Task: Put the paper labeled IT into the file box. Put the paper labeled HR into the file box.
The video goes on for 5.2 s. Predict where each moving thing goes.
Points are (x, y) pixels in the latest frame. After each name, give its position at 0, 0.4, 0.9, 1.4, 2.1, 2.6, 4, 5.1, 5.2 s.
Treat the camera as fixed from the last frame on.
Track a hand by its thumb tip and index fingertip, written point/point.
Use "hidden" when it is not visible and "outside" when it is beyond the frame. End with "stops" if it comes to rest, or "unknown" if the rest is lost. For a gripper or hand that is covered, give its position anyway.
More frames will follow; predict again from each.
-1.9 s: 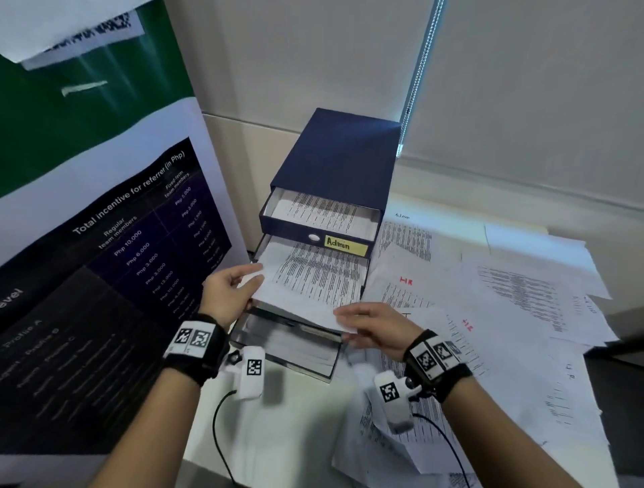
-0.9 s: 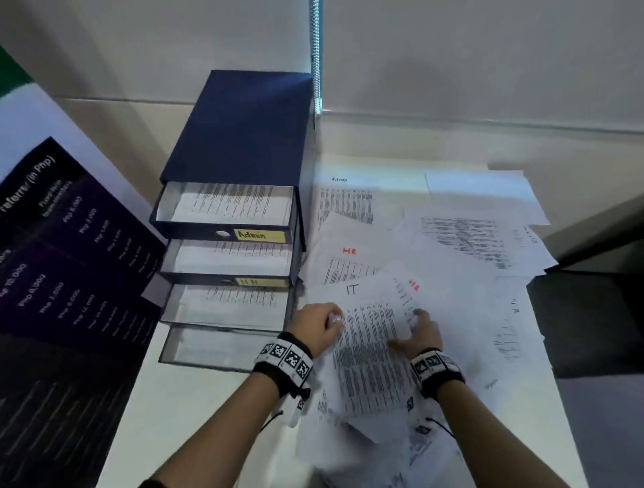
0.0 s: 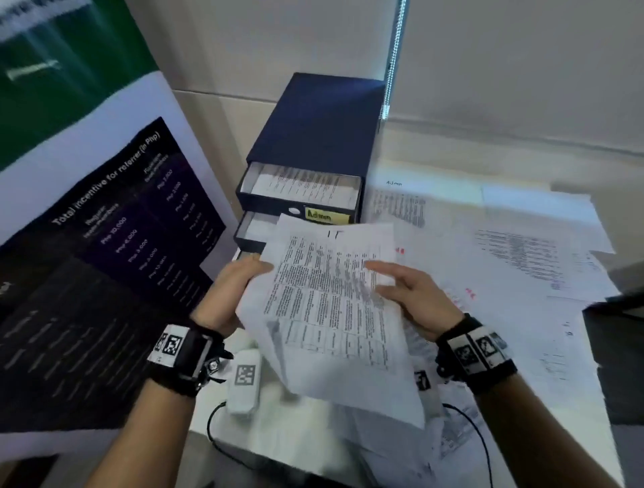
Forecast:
printed sheet labeled IT: (330, 312) (241, 387) (276, 335) (280, 316) (253, 317) stops
printed sheets labeled HR in red: (453, 307) (453, 307) (453, 307) (453, 307) (399, 313) (411, 319) (275, 317) (295, 237) (286, 233)
left hand: (273, 270)/(275, 277) (191, 362)/(182, 368) (225, 339)/(221, 325) (284, 335)/(288, 331) (382, 300)/(363, 279) (403, 294)/(381, 278) (218, 303)/(214, 268) (309, 246)/(309, 247) (342, 253)/(343, 253)
right hand: (377, 290)/(365, 266) (289, 377)/(277, 362) (291, 387)/(288, 379) (325, 329)/(321, 321) (463, 329)/(495, 321) (450, 320)/(464, 316) (323, 295)/(316, 284) (366, 250)/(361, 243) (415, 275)/(412, 271)

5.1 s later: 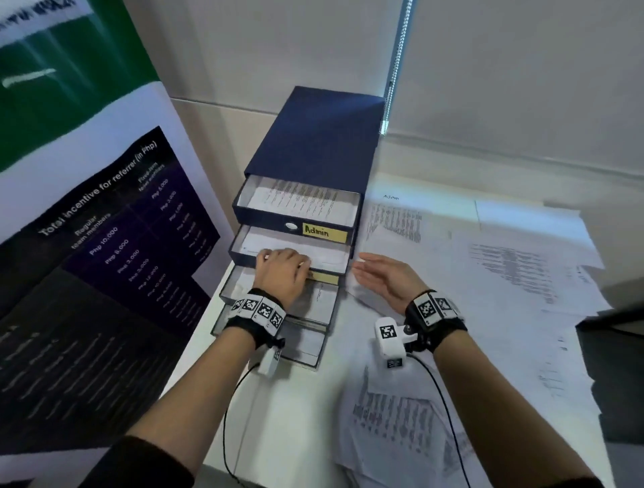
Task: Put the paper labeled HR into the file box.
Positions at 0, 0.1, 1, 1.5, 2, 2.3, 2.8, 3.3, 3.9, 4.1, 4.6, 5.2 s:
printed sheet labeled HR in red: hidden hidden (442, 301) (479, 310) (435, 326) (433, 349) (440, 348) (444, 340) (544, 286) (471, 353) (444, 388) (439, 356)
printed sheet labeled Admin: hidden hidden hidden hidden hidden (507, 369) (515, 376) (576, 347) outside (636, 316) (530, 362) (477, 368)
left hand: (309, 262)/(308, 262) (342, 270)/(343, 270) (396, 296)/(363, 284) (373, 333)/(373, 318) (364, 319)/(373, 318) (378, 315)/(376, 302) (384, 294)/(390, 278) (400, 309)/(410, 291) (382, 298)/(376, 265) (429, 270)/(416, 263) (397, 352)/(389, 349) (425, 310)/(423, 311)
right hand: (366, 267)/(361, 260) (415, 293)/(411, 289) (489, 351)/(502, 337) (564, 299)/(560, 311) (443, 406)/(440, 411) (442, 450)/(435, 445) (509, 372)/(538, 390) (485, 325)/(498, 342) outside (538, 326)/(542, 330) (519, 360)/(519, 361) (500, 339)/(544, 325)

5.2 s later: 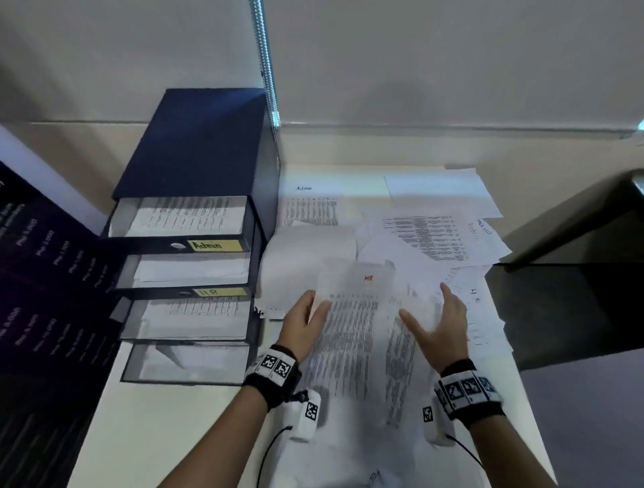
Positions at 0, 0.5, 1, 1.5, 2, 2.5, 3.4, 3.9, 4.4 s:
printed sheet labeled HR in red: (350, 342) (214, 354) (162, 321) (180, 270) stops
printed sheet labeled Admin: (408, 357) (408, 357) (408, 357) (408, 357) (361, 359) (370, 319) (160, 269) (170, 224) (179, 218)
left hand: (329, 301)/(329, 301) (135, 303)/(125, 290) (95, 372)/(106, 343) (163, 280)/(166, 272) (297, 311)/(305, 307) (346, 317)/(320, 324) (94, 296)/(96, 284) (130, 229)/(134, 221) (242, 259)/(252, 255)
right hand: (401, 310)/(441, 285) (255, 305)/(256, 264) (220, 285)/(217, 274) (220, 275)/(217, 268) (394, 317)/(426, 296) (405, 278)/(398, 272) (210, 220)/(212, 215) (214, 231)/(214, 225) (347, 279)/(356, 270)

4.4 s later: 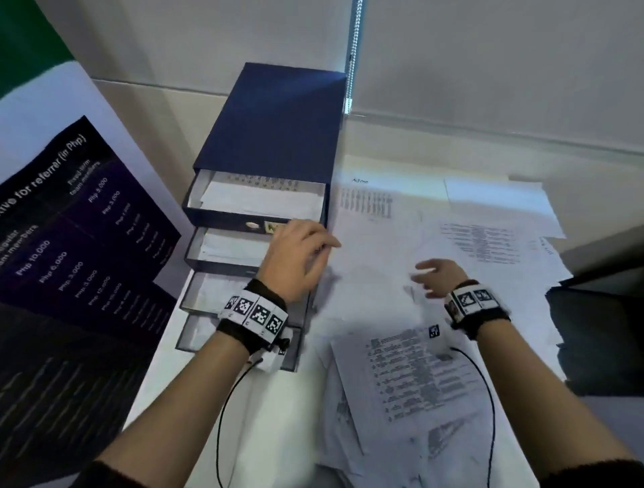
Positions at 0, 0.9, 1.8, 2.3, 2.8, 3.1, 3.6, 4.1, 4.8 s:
printed sheet labeled HR in red: hidden (430, 346) (366, 340) (380, 320) (367, 267) (293, 333) (235, 304) (251, 271) (247, 255)
printed sheet labeled IT: hidden hidden (485, 306) (476, 305) (436, 340) stops
left hand: (329, 249)/(337, 247) (409, 329)/(386, 301) (338, 324)/(325, 319) (348, 303)/(360, 281) (311, 251)/(314, 225) (248, 307)/(250, 283) (183, 336)/(181, 311) (210, 264)/(213, 250) (267, 286)/(269, 262)
right hand: (413, 283)/(420, 275) (465, 299)/(461, 304) (467, 324)/(464, 318) (511, 279)/(508, 282) (455, 273)/(462, 256) (337, 308)/(340, 273) (291, 262)/(287, 248) (288, 290)/(283, 285) (290, 246)/(278, 242)

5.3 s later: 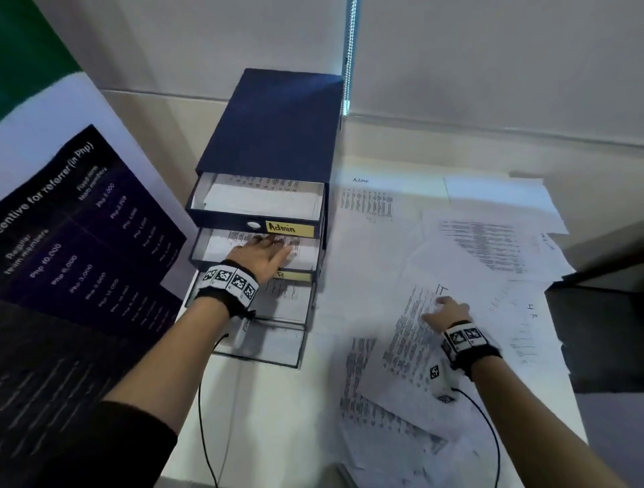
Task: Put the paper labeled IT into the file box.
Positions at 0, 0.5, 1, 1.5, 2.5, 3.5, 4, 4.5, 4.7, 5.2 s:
printed sheet labeled IT: (418, 347) (421, 338) (411, 306) (253, 357) (229, 403) (236, 352) (240, 343) (257, 338) stops
printed sheet labeled HR: hidden hidden hidden hidden hidden hidden (361, 276) (361, 276) (363, 269) (357, 261)
left hand: (289, 250)/(282, 246) (379, 320)/(376, 305) (376, 308)/(365, 308) (195, 321)/(211, 330) (200, 398)/(205, 380) (208, 337)/(211, 326) (263, 350)/(263, 353) (356, 320)/(346, 304) (354, 320)/(341, 310) (380, 255)/(374, 279)
right hand: (424, 319)/(440, 308) (448, 328)/(479, 304) (435, 277)/(428, 265) (338, 271)/(330, 242) (273, 417)/(268, 410) (275, 368)/(273, 358) (303, 346)/(296, 342) (385, 307)/(411, 289) (392, 293)/(398, 291) (388, 332)/(387, 310)

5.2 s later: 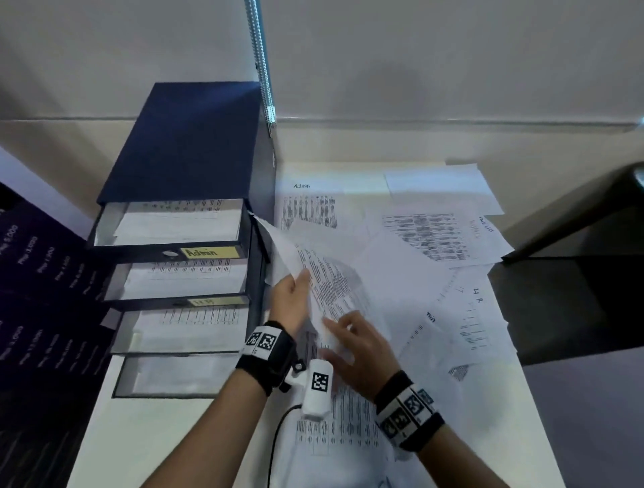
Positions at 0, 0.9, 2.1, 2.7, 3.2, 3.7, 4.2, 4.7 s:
printed sheet labeled HR: (297, 272) (363, 355) (165, 345) (164, 281) (179, 280) stops
printed sheet labeled IT: (340, 287) (323, 311) (323, 311) (323, 311) (347, 318) (331, 305) (303, 316) (51, 481)
left hand: (310, 265)/(311, 290) (312, 329)/(283, 310) (87, 377)/(79, 344) (168, 304)/(185, 293) (263, 294)/(269, 295) (307, 311)/(287, 313) (282, 308)/(278, 288) (43, 453)/(51, 393)
right hand: (325, 346)/(324, 322) (392, 307)/(394, 310) (193, 306)/(204, 292) (209, 278)/(204, 272) (362, 327)/(399, 304) (363, 293)/(377, 300) (354, 261)/(367, 217) (194, 401)/(179, 366)

